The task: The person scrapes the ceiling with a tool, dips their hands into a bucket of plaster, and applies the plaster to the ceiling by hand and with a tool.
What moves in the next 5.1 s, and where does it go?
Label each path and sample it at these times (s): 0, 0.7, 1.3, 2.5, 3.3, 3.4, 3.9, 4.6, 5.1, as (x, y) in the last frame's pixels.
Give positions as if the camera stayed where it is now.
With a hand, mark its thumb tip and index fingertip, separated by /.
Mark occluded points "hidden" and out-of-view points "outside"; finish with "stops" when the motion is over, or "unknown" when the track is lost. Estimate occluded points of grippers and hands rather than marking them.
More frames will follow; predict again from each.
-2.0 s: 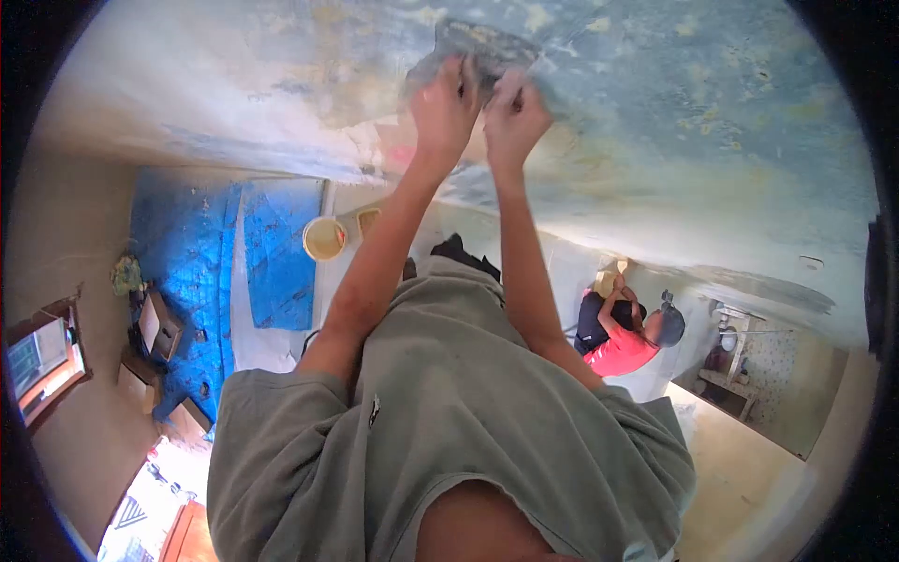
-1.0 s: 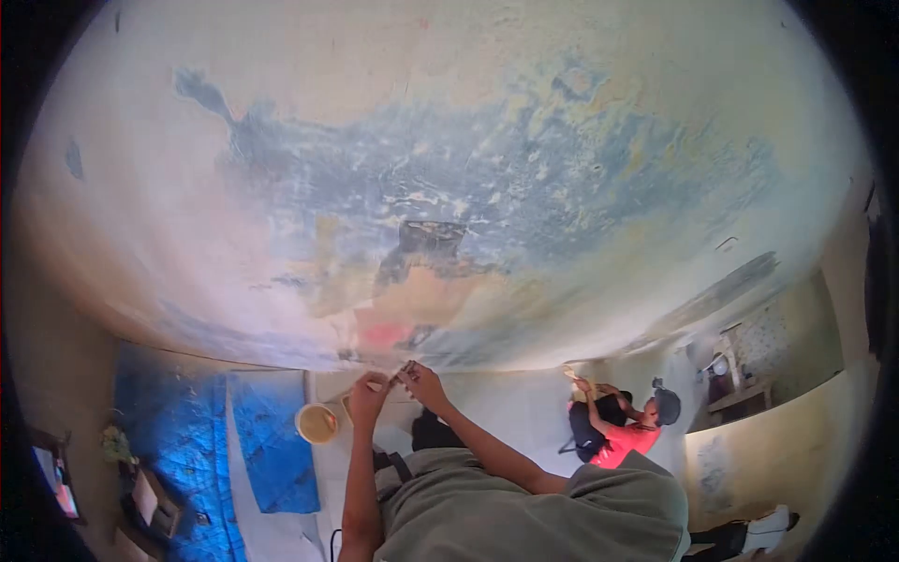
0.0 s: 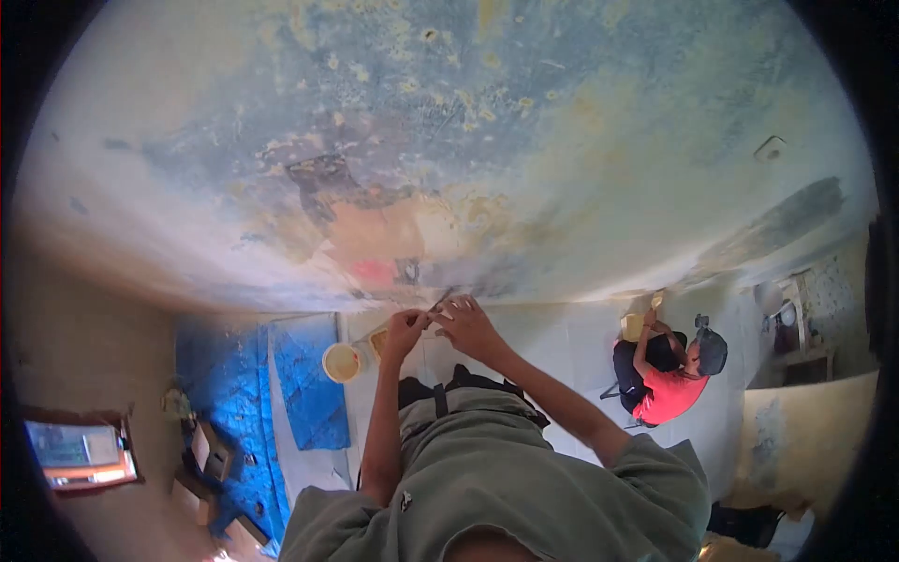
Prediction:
flat metal scraper blade: (438, 305) (429, 323) (367, 331) (346, 367) hidden hidden hidden hidden hidden
left hand: (426, 310)/(429, 316) (423, 318)/(418, 313) (361, 315)/(359, 312) (339, 360)/(344, 361) (351, 372)/(352, 379) (347, 365)/(349, 368) (350, 364)/(353, 367) (371, 371)/(366, 369) (345, 362)/(348, 369)
right hand: (443, 325)/(438, 312) (427, 331)/(425, 320) (370, 334)/(361, 318) (341, 366)/(340, 364) (352, 363)/(353, 363) (352, 364)/(353, 364) (347, 363)/(351, 359) (349, 365)/(356, 361) (348, 357)/(350, 351)

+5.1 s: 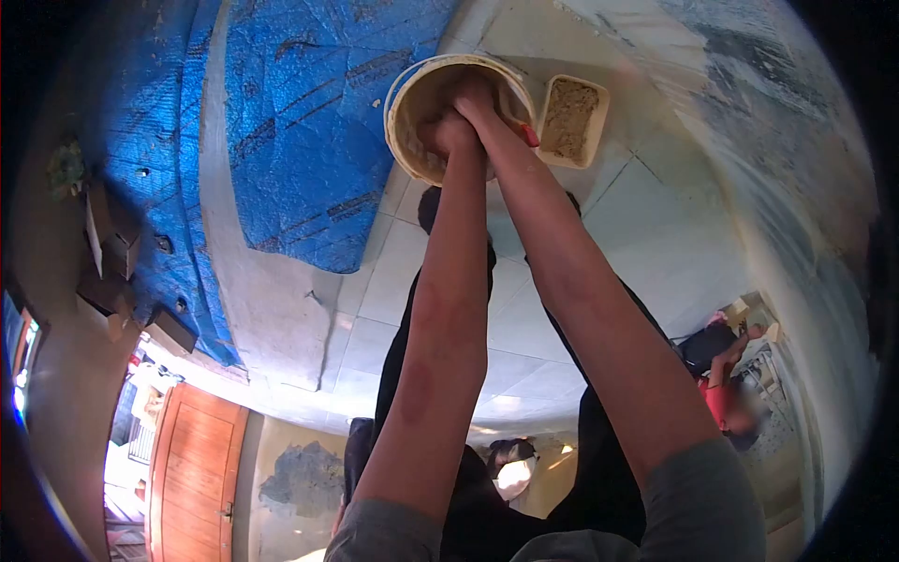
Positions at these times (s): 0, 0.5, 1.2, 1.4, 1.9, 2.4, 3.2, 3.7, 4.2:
flat metal scraper blade: hidden hidden hidden hidden hidden hidden (458, 130) (732, 440) hidden
left hand: (442, 98)/(431, 109) (449, 99)/(446, 108) (437, 89)/(436, 100) (433, 86)/(432, 98) (434, 86)/(433, 99) (436, 86)/(433, 101) (449, 134)/(462, 133) (312, 343)/(323, 328) (314, 482)/(308, 449)
right hand: (437, 73)/(446, 58) (442, 84)/(450, 68) (439, 94)/(445, 84) (437, 100)/(444, 92) (439, 112)/(454, 102) (445, 109)/(462, 108) (456, 126)/(459, 144) (712, 464)/(716, 443) unknown

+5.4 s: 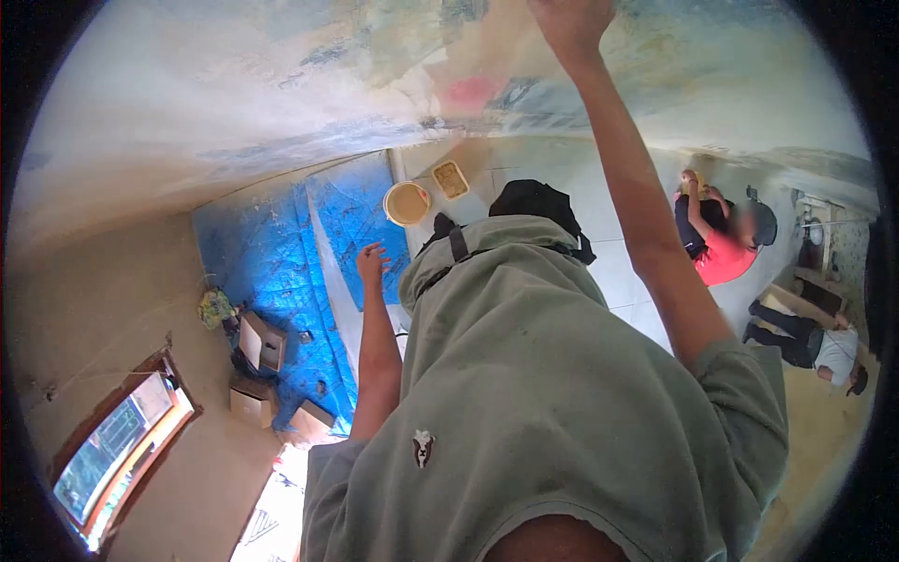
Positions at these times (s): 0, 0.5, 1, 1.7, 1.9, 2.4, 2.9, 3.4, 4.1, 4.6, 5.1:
flat metal scraper blade: hidden outside (489, 36) (513, 15) outside outside (585, 62) (586, 89) (497, 106) (485, 117) outside
left hand: (374, 246)/(376, 242) (384, 247)/(387, 243) (380, 243)/(383, 237) (381, 265)/(384, 263) (378, 267)/(380, 263) (373, 245)/(376, 239) (494, 109)/(487, 103) (577, 102)/(569, 98) (480, 118)/(473, 118) (458, 130)/(453, 130) (440, 121)/(445, 116)
right hand: outside (523, 8)/outside (501, 39)/(493, 35) (512, 33)/(508, 22) (564, 1)/outside (586, 14)/(592, 4) (582, 66)/(582, 63) (591, 98)/(583, 92) (493, 93)/(496, 100) (474, 125)/(480, 127) outside

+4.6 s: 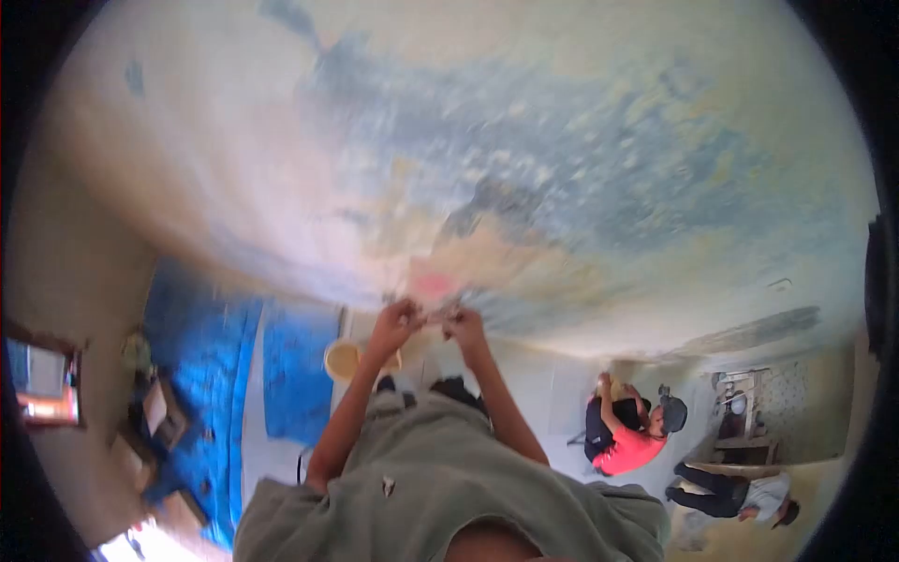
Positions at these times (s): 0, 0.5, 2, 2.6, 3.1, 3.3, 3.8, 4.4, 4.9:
flat metal scraper blade: (442, 313) (608, 210) (654, 122) (583, 122) (592, 140) (682, 134) (687, 147) (622, 139) (663, 151)
left hand: (421, 317)/(417, 316) (413, 307)/(417, 304) (355, 307)/(362, 303) (369, 294)/(371, 288) (350, 323)/(357, 320) (350, 318)/(356, 313) (353, 325)/(359, 324) (525, 270)/(519, 266) (357, 356)/(361, 361)
right hand: (434, 317)/(437, 320) (599, 212)/(608, 208) (605, 129)/(638, 106) (595, 99)/(589, 65) (563, 172)/(579, 133) (622, 132)/(672, 119) (655, 142)/(698, 141) (599, 145)/(640, 125) (610, 161)/(644, 137)

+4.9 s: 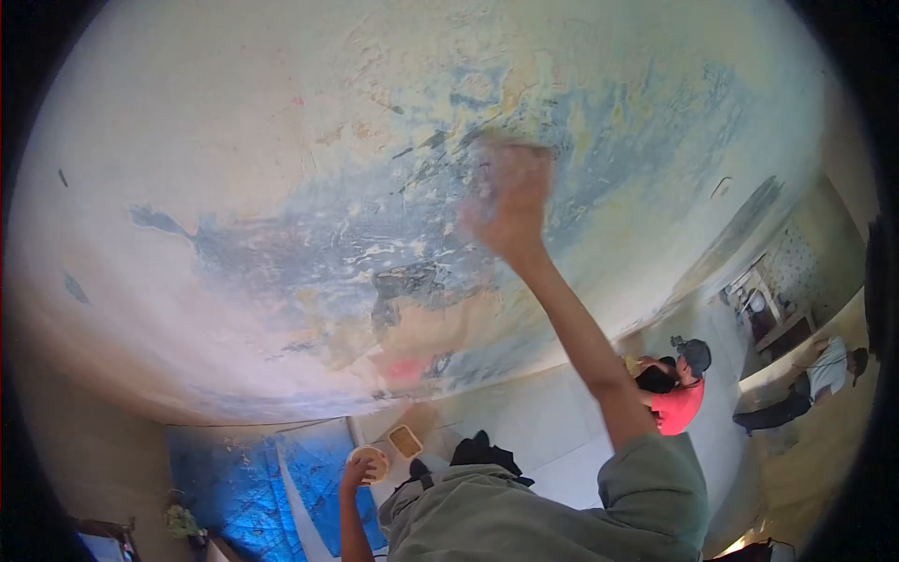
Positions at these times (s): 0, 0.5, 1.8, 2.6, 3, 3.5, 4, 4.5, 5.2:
flat metal scraper blade: (506, 159) (515, 152) (537, 216) (500, 268) (499, 239) (478, 193) (474, 151) (464, 152) (451, 160)
left hand: (366, 459)/(372, 461) (351, 470)/(357, 471) (402, 481)/(402, 482) (372, 487)/(374, 489) (367, 491)/(364, 491) (373, 480)/(375, 480) (363, 494)/(367, 495) (367, 485)/(368, 486) (371, 490)/(375, 493)
right hand: (462, 201)/(479, 160) (458, 199)/(477, 154) (513, 235)/(523, 214) (472, 281)/(486, 260) (468, 253)/(490, 226) (446, 218)/(458, 184) (432, 192)/(448, 142) (425, 187)/(440, 143) (418, 201)/(430, 153)

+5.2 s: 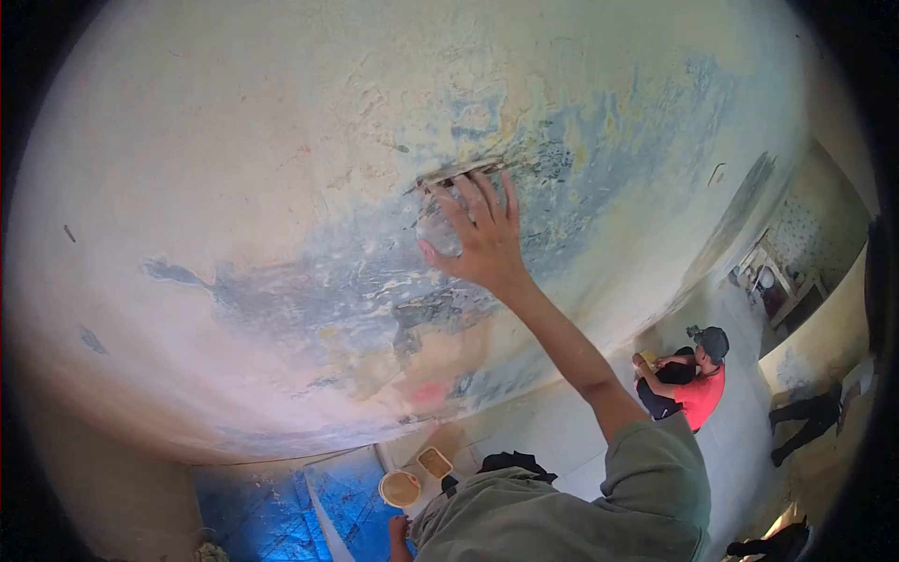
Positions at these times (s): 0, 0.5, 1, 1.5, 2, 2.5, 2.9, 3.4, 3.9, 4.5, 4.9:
flat metal scraper blade: (457, 192) (439, 195) (434, 176) (464, 223) (486, 258) (501, 284) (509, 295) (500, 317) (524, 277) (449, 349) (441, 346)
left hand: (406, 514)/(409, 516) (414, 515)/(412, 519) (410, 510)/(410, 512) (409, 514)/(409, 516) (412, 529)/(412, 529) (400, 502)/(401, 505) (411, 520)/(412, 520) (418, 509)/(418, 510) (448, 509)/(447, 510) (422, 517)/(422, 517) (402, 532)/(403, 531)
right hand: (429, 236)/(435, 189) (433, 231)/(422, 200) (430, 195)/(444, 151) (426, 180)/(423, 153) (463, 270)/(461, 248) (474, 292)/(479, 268) (488, 308)/(498, 289) (491, 340)/(489, 324) (508, 302)/(508, 287) (455, 354)/(447, 346) (444, 353)/(433, 350)

